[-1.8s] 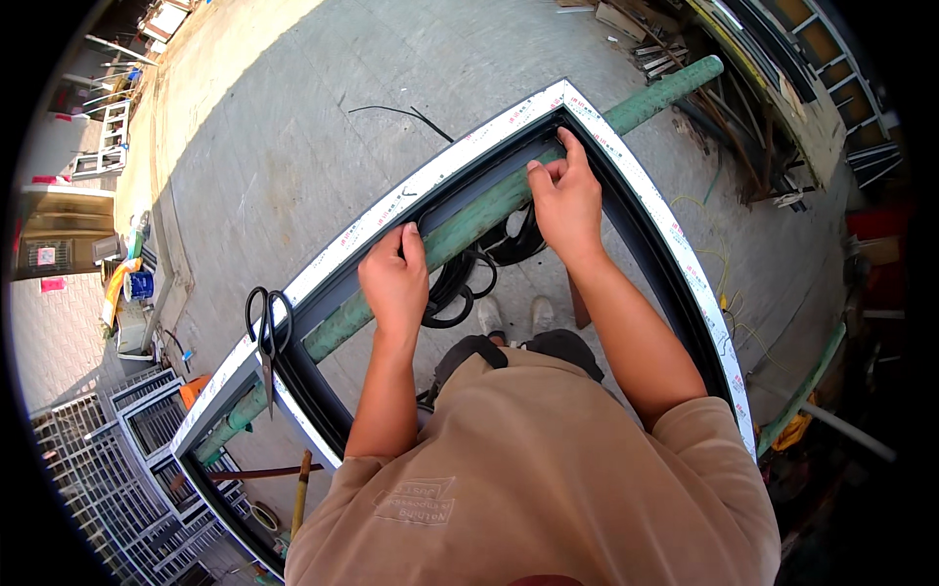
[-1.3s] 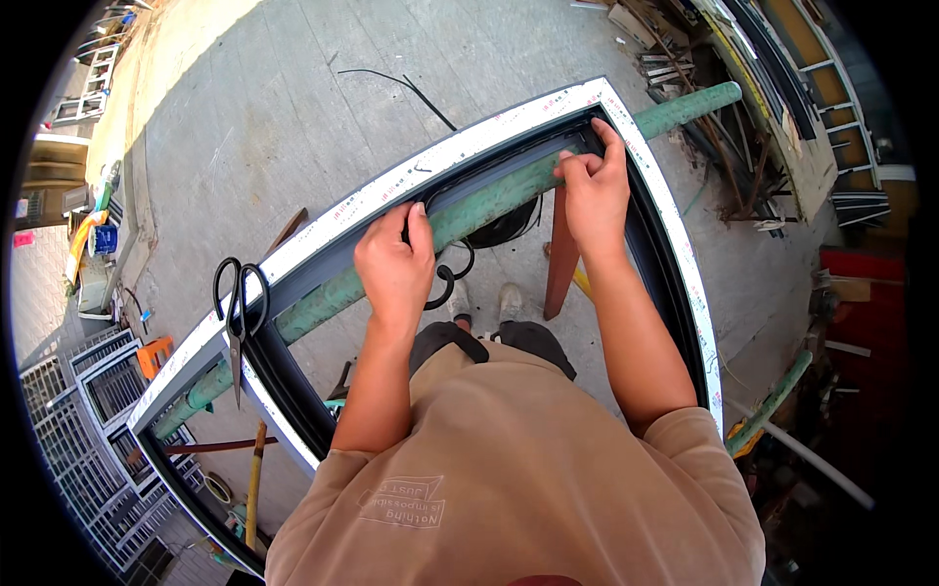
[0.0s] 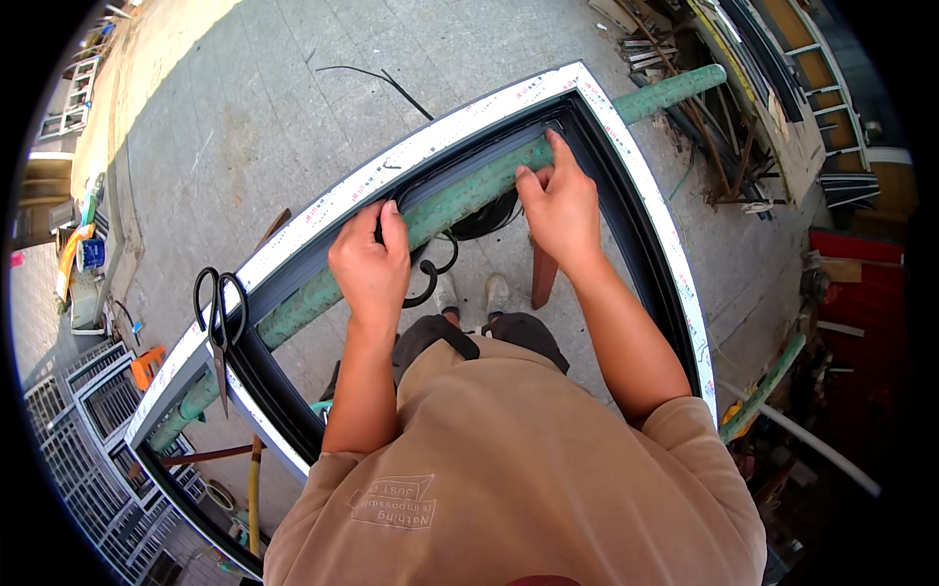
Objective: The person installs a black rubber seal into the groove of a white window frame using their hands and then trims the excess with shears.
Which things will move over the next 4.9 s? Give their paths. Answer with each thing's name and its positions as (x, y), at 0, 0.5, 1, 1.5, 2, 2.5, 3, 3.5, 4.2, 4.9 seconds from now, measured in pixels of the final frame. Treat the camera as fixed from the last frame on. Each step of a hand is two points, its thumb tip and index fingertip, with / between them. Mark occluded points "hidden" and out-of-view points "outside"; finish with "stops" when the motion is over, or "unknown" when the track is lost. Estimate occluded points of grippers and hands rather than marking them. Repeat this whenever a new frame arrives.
black rubber seal strip: (390, 199) (385, 199) (381, 197) (383, 199) (364, 223) (360, 290) (333, 300) (346, 325) (319, 317) (296, 293)
left hand: (388, 205)/(384, 205) (384, 206)/(380, 208) (377, 198)/(377, 224) (379, 192)/(385, 216) (379, 236)/(355, 214) (377, 349)/(357, 330) (352, 344)/(362, 348) (341, 348)/(353, 371) (322, 338)/(318, 341) (288, 306)/(294, 320)
right hand: (524, 173)/(554, 135) (453, 217)/(452, 210) (387, 316)/(388, 299) (388, 346)/(402, 329) (380, 327)/(392, 319) (370, 327)/(392, 321) (332, 320)/(364, 320) (343, 316)/(340, 313) (311, 301)/(325, 311) (405, 188)/(363, 131)

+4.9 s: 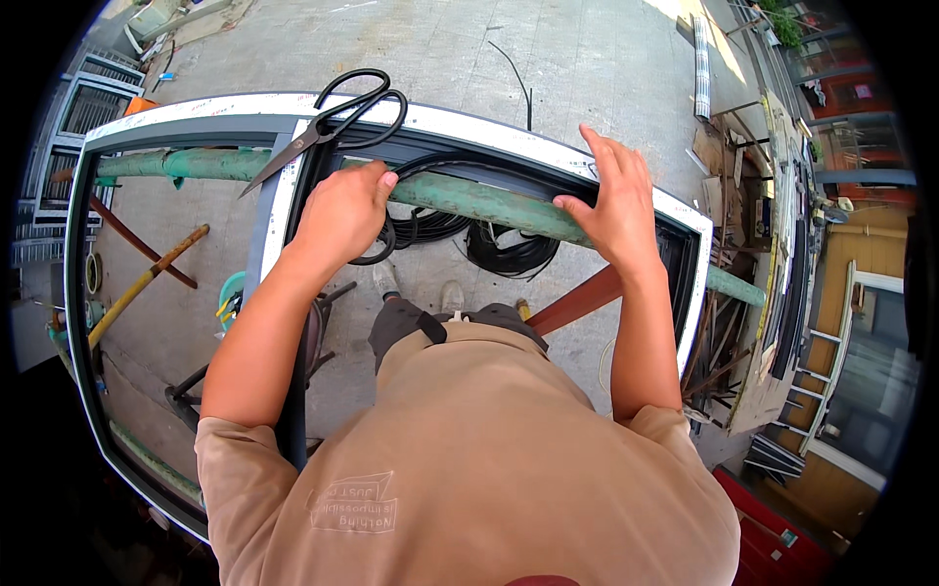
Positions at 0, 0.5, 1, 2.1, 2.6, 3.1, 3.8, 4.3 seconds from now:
black rubber seal strip: (403, 170) (407, 175) (409, 168) (410, 167) (407, 155) (407, 148) stops
left hand: (391, 172)/(372, 188) (390, 181)/(366, 194) (395, 172)/(370, 188) (395, 176)/(374, 186) (395, 156)/(372, 175) (395, 146)/(375, 166) (389, 140)/(376, 158) (387, 140)/(372, 157)
right hand: (564, 189)/(587, 132) (551, 192)/(571, 138) (548, 187)/(570, 140) (507, 172)/(541, 126) (473, 165)/(502, 114) (458, 162)/(491, 119) (433, 154)/(462, 112) (476, 167)/(493, 112)

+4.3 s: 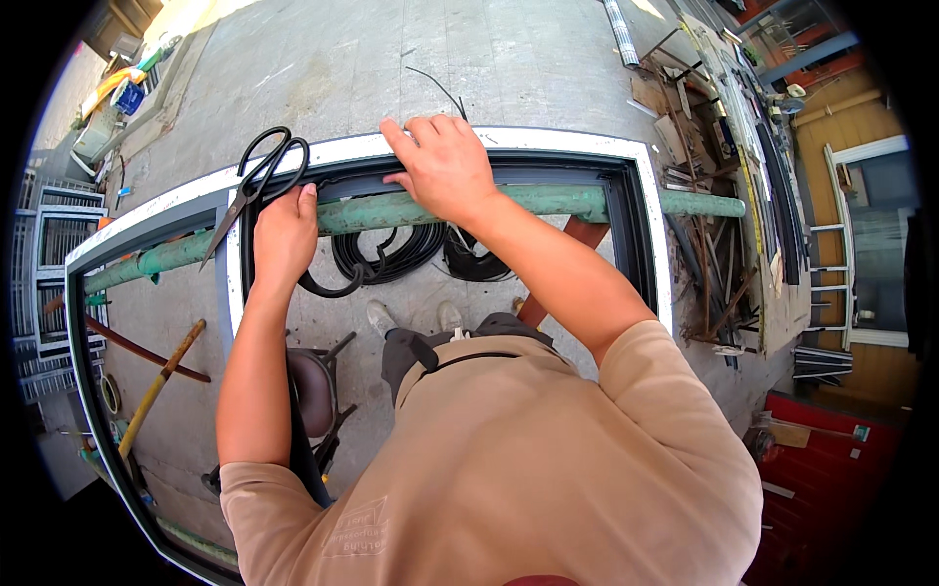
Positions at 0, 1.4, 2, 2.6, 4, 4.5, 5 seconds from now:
black-handled metal shears: (254, 186) (254, 186) (254, 186) (254, 186) (336, 108) (362, 112) (320, 159)
right hand: (395, 179)/(387, 125) (487, 170)/(487, 119) (488, 169)/(493, 117) (507, 170)/(502, 112) (357, 129)/(372, 116) (376, 165)/(388, 116) (343, 179)/(345, 135)

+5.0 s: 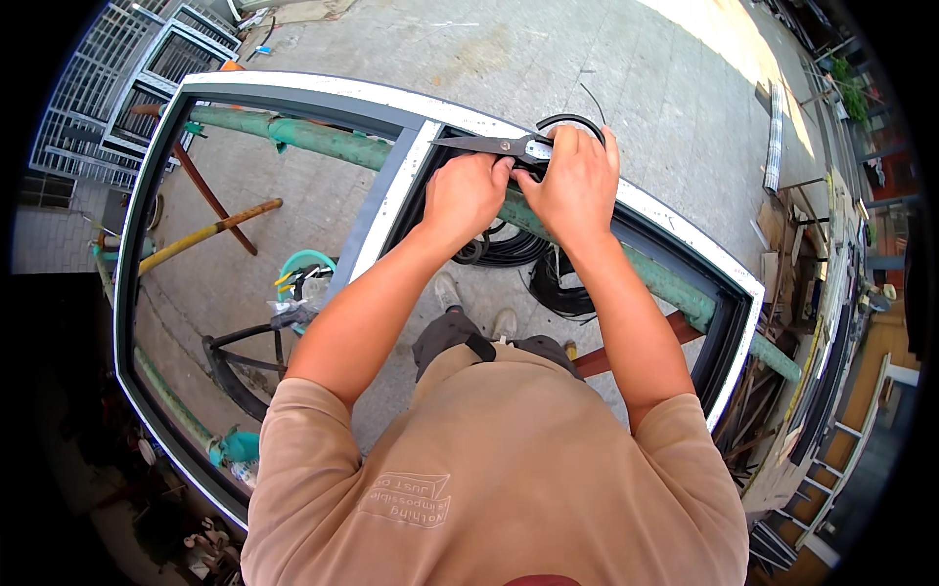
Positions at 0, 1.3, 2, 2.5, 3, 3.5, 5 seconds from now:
black-handled metal shears: (521, 146) (515, 141) (509, 141) (511, 139) (507, 135) (545, 180) (433, 262)
black rubber seal strip: (514, 173) (448, 211) (433, 156) (425, 148) (405, 176) (404, 181) (382, 187)
left hand: (506, 163)/(492, 170) (442, 240)/(449, 225) (418, 151)/(403, 151) (407, 142)/(400, 142) (410, 138)/(406, 141) (415, 141)/(413, 142) (402, 160)/(398, 163)
right hand: (526, 173)/(553, 139) (511, 167)/(546, 141) (507, 166)/(545, 142) (505, 166)/(543, 140) (502, 161)/(544, 136) (557, 199)/(551, 191) (437, 273)/(418, 285)

